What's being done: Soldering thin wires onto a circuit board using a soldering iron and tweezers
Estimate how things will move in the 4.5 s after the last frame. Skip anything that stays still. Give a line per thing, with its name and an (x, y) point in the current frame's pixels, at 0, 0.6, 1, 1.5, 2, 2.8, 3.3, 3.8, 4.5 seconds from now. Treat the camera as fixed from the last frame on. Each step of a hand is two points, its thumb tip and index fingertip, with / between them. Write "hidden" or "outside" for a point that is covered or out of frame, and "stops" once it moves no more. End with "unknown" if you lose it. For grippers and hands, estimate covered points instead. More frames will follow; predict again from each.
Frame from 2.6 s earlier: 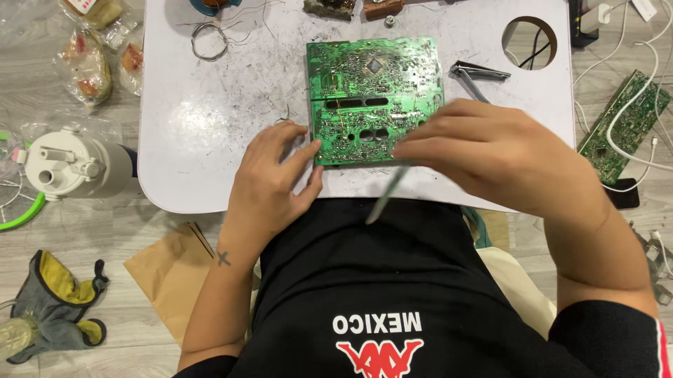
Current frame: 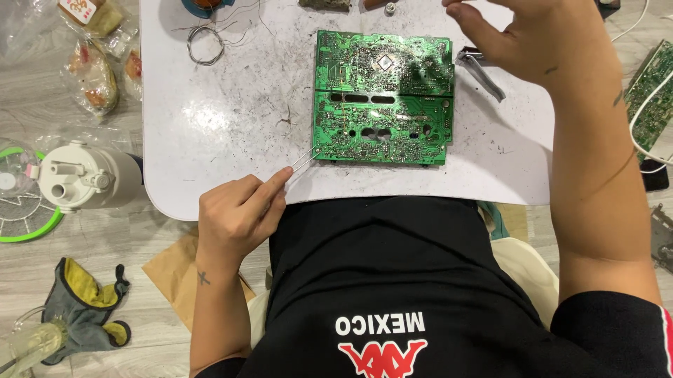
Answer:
thin copper wire strand: hidden (265, 64) (266, 66) (268, 64) (270, 63) (267, 63) (246, 60) hidden hidden
right hand: (452, 9)/outside (344, 151)/(340, 136) (334, 149)/(339, 148) (335, 149)/(340, 151) (331, 149)/(340, 142) (327, 154)/(341, 146) (326, 139)/(336, 133) (300, 90)/(301, 92) (296, 63)/(296, 63)

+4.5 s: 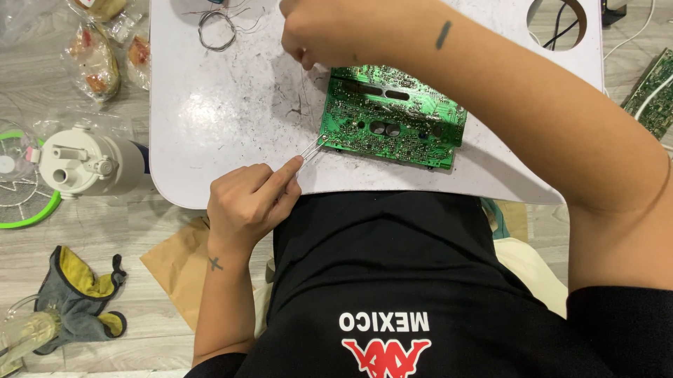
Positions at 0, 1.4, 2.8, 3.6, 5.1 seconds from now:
metal tweezers: (306, 155) (304, 147) (303, 142) (300, 140) (299, 137)
left hand: (279, 169)/(294, 158) (279, 164)/(292, 152) (280, 163)/(293, 144) (277, 163)/(290, 144) (278, 159)/(289, 140)
right hand: (307, 59)/(306, 58) (348, 34)/(354, 30) (341, 39)/(349, 34) (334, 38)/(341, 30) (345, 26)/(354, 25)

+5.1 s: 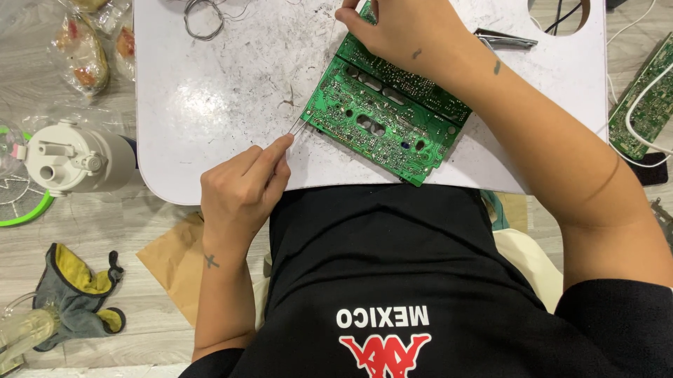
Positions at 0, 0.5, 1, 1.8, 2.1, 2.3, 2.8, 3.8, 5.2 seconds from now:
green circuit board with slots: (397, 94) (397, 95) (395, 99) (393, 114) (394, 110) (401, 107) (410, 105) (410, 107) (424, 106)
metal tweezers: (296, 130) (295, 130) (296, 130) (295, 136) (263, 125) (265, 100) (289, 71) (298, 63) (336, 127)
left hand: (274, 153)/(285, 133) (273, 154)/(285, 134) (275, 151)/(286, 133) (277, 157)/(285, 139) (258, 139)/(255, 120) (250, 117)/(258, 140) (337, 126)/(304, 119) (344, 117)/(307, 107) (336, 154)/(314, 151)
right hand: (342, 13)/(352, 12) (331, 14)/(342, 9) (359, 9)/(363, 14) (335, 89)/(330, 80) (321, 91)/(327, 82) (316, 90)/(330, 81) (323, 71)/(335, 59) (314, 70)/(319, 58) (362, 58)/(353, 46)

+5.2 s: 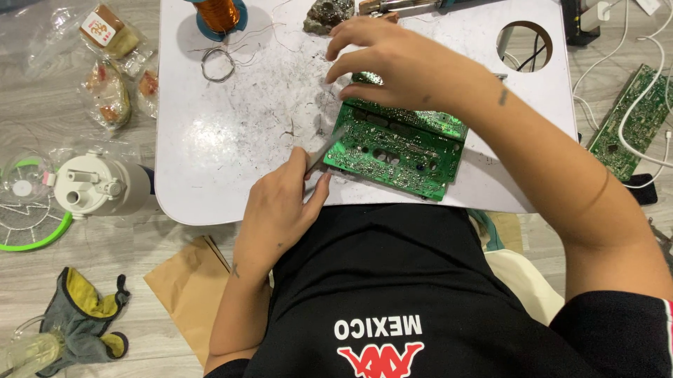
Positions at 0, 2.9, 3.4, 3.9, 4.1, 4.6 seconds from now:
green circuit board with slots: (400, 132) (404, 119) (405, 127) (399, 133) (399, 133) (393, 129)
metal tweezers: (324, 151) (338, 176) (327, 190) (292, 126) (294, 137) (297, 115)
teal and black soldering iron: (436, 3) hidden hidden hidden hidden (428, 25)
left hand: (325, 175)/(305, 173) (333, 186)/(330, 175) (352, 189)/(335, 179) (300, 138)/(286, 137) (329, 162)/(306, 159) (292, 128)/(284, 136)

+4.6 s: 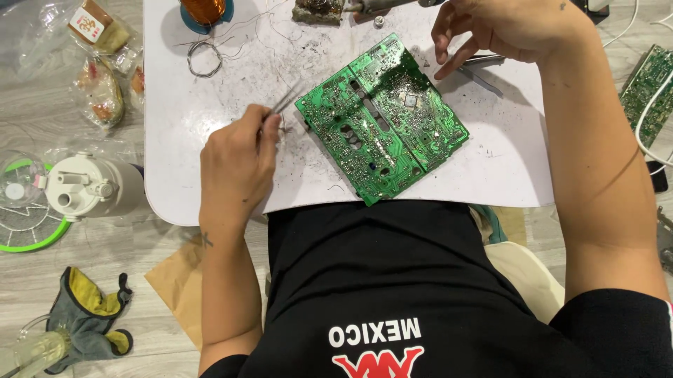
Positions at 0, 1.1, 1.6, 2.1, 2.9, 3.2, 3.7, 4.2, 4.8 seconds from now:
teal and black soldering iron: (419, 2) hidden (398, 10) (375, 34) stops
left hand: (277, 118)/(269, 127) (275, 121)/(274, 121) (272, 120)/(274, 115) stops

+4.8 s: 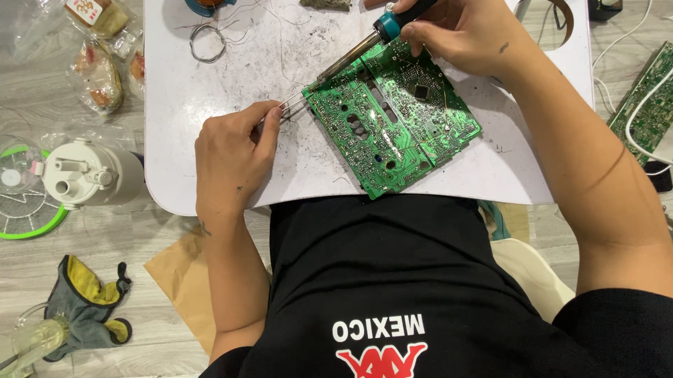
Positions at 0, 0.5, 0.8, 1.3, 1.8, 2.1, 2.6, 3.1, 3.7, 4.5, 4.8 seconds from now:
right hand: (404, 36)/(398, 13) (403, 36)/(400, 14) (404, 35)/(398, 12) (404, 35)/(400, 13) (403, 34)/(397, 12) (404, 33)/(399, 12) (407, 30)/(407, 23) (409, 31)/(406, 17) (411, 28)/(410, 28) stops

